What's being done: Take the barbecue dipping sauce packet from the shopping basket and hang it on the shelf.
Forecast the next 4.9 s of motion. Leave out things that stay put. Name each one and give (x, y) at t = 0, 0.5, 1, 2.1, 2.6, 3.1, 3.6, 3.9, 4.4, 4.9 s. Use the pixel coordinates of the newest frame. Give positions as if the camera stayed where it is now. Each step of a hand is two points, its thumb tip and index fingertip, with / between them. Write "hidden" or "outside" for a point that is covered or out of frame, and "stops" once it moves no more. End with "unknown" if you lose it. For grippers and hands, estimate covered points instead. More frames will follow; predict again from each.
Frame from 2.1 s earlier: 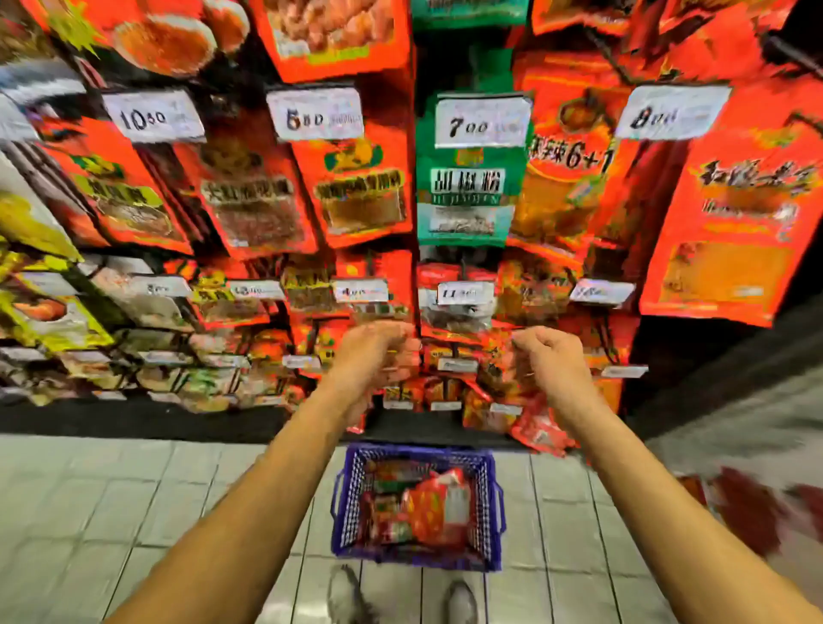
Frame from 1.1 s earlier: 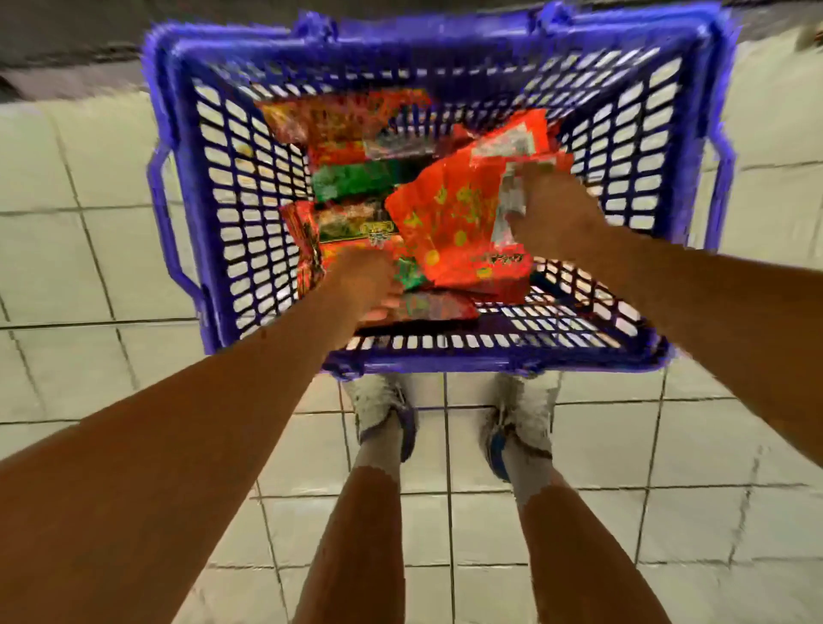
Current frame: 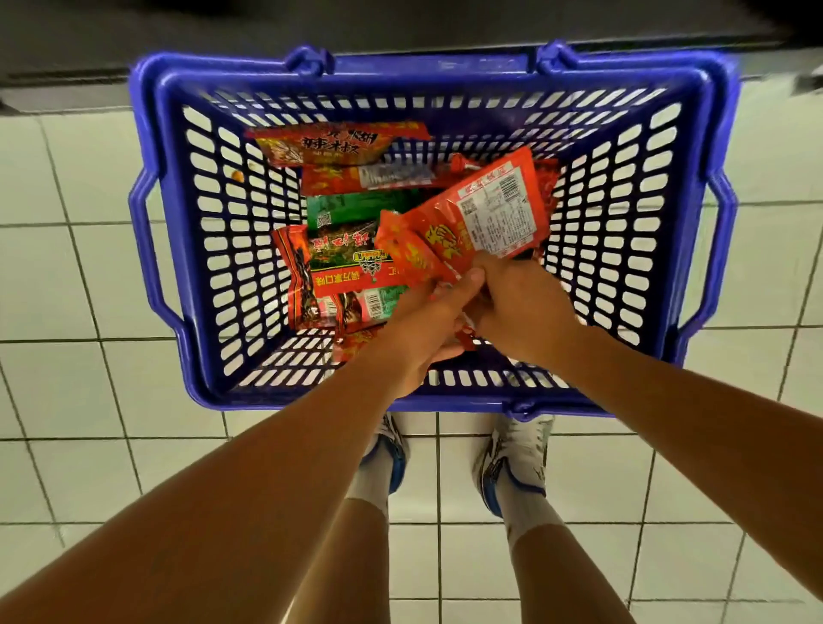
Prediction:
left hand: (472, 280)/(467, 278) (368, 303)/(377, 286) (370, 300)/(377, 281) (394, 153)/(498, 138) unknown
right hand: (458, 308)/(465, 286) (480, 234)/(477, 173) (477, 264)/(480, 211) (479, 282)/(474, 195) unknown

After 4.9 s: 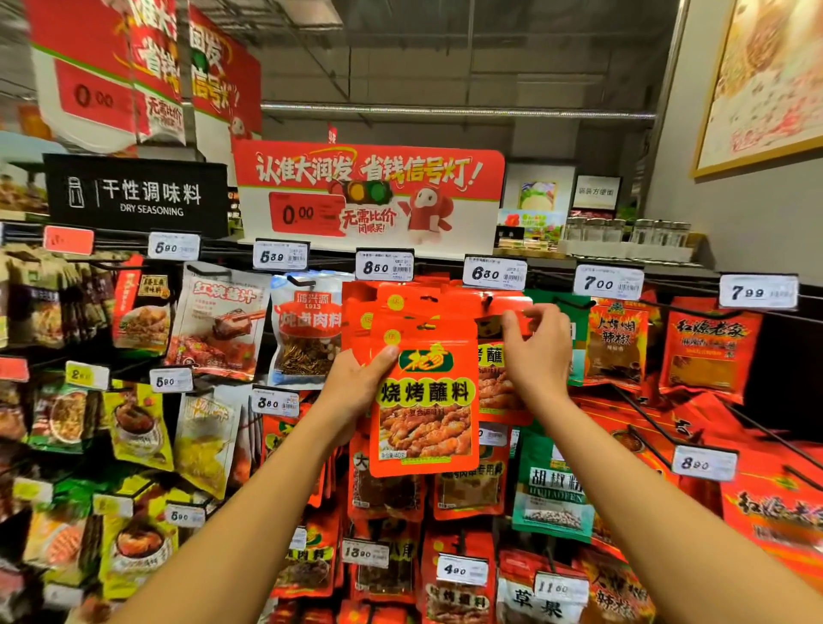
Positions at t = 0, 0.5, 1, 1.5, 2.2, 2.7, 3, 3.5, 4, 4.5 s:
orange barbecue dipping sauce packet: (426, 392) (464, 383) (479, 359) (480, 357) hidden hidden hidden hidden hidden hidden
orange barbecue dipping sauce packet: hidden (397, 364) (392, 360) (383, 358) (483, 361) (480, 358) (489, 357) hidden hidden hidden
orange barbecue dipping sauce packet: hidden hidden hidden hidden (395, 380) (373, 371) (382, 368) (470, 367) (488, 359) (488, 346)
left hand: (396, 346)/(403, 347) (408, 337)/(414, 345) (367, 336)/(374, 349) (356, 334)/(366, 347) (378, 339)/(387, 350) (353, 334)/(366, 346) (362, 334)/(371, 351) (455, 327)/(454, 341) (450, 308)/(443, 341) (477, 372)/(434, 325)
right hand: (503, 310)/(517, 316) (478, 312)/(487, 317) (502, 304)/(506, 319) (499, 308)/(518, 320) (504, 308)/(509, 319) (501, 309)/(508, 327) (502, 302)/(511, 322) (502, 307)/(498, 338) (512, 306)/(524, 336) (495, 363)/(536, 336)

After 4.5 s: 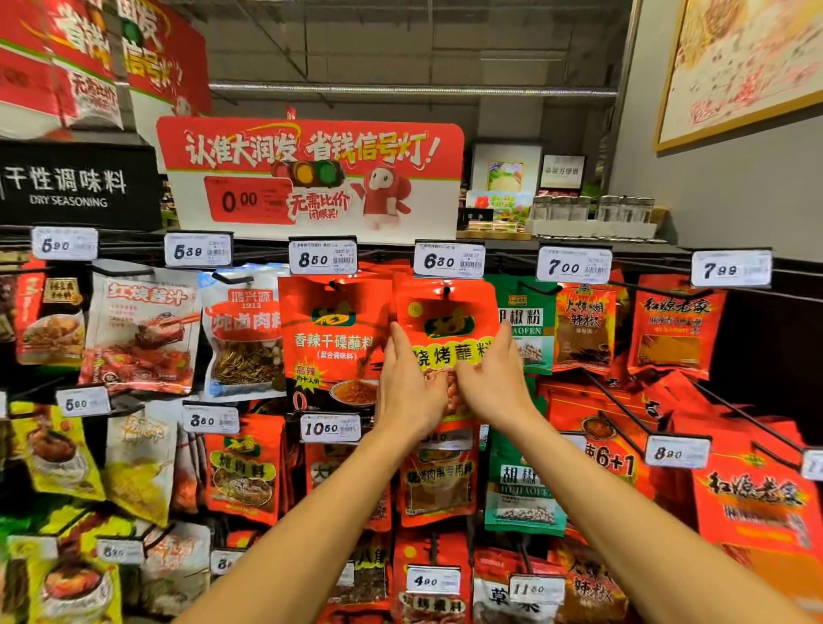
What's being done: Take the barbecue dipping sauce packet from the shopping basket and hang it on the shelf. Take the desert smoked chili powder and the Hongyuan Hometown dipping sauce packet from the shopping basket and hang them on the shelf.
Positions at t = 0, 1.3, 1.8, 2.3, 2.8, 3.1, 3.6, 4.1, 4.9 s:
orange barbecue dipping sauce packet: (449, 341) (433, 318) stops
left hand: (438, 370)/(389, 320) (478, 459)/(495, 465) outside outside outside outside outside outside outside
right hand: (458, 359)/(502, 326) (581, 489)/(583, 504) outside outside outside outside outside outside outside

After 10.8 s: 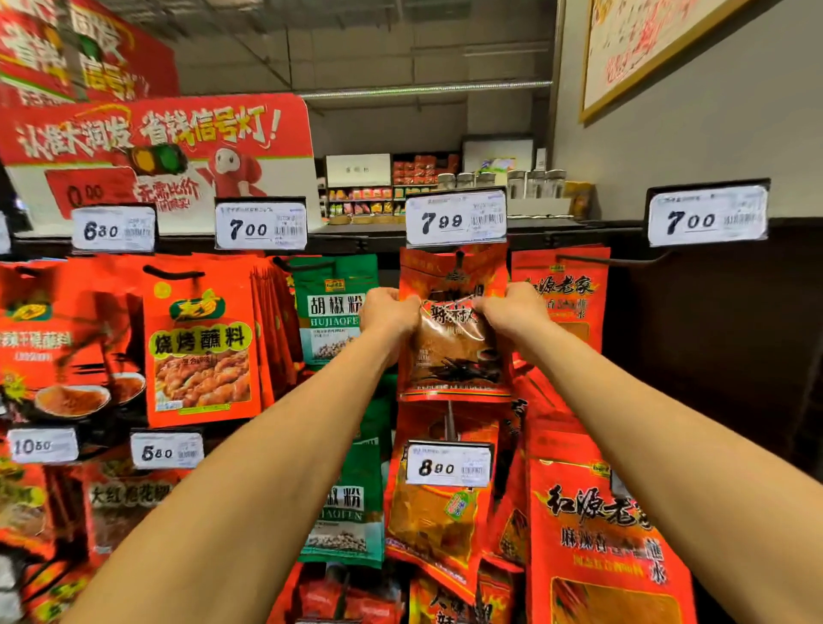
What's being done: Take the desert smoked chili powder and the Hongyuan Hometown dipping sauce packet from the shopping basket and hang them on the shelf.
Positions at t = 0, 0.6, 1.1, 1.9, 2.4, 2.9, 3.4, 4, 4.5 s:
left hand: (415, 301)/(415, 317) (413, 318)/(409, 319) (282, 500)/(296, 517) outside outside outside outside outside outside
right hand: (472, 304)/(485, 315) (498, 329)/(499, 342) (502, 514)/(487, 532) outside outside outside outside outside outside

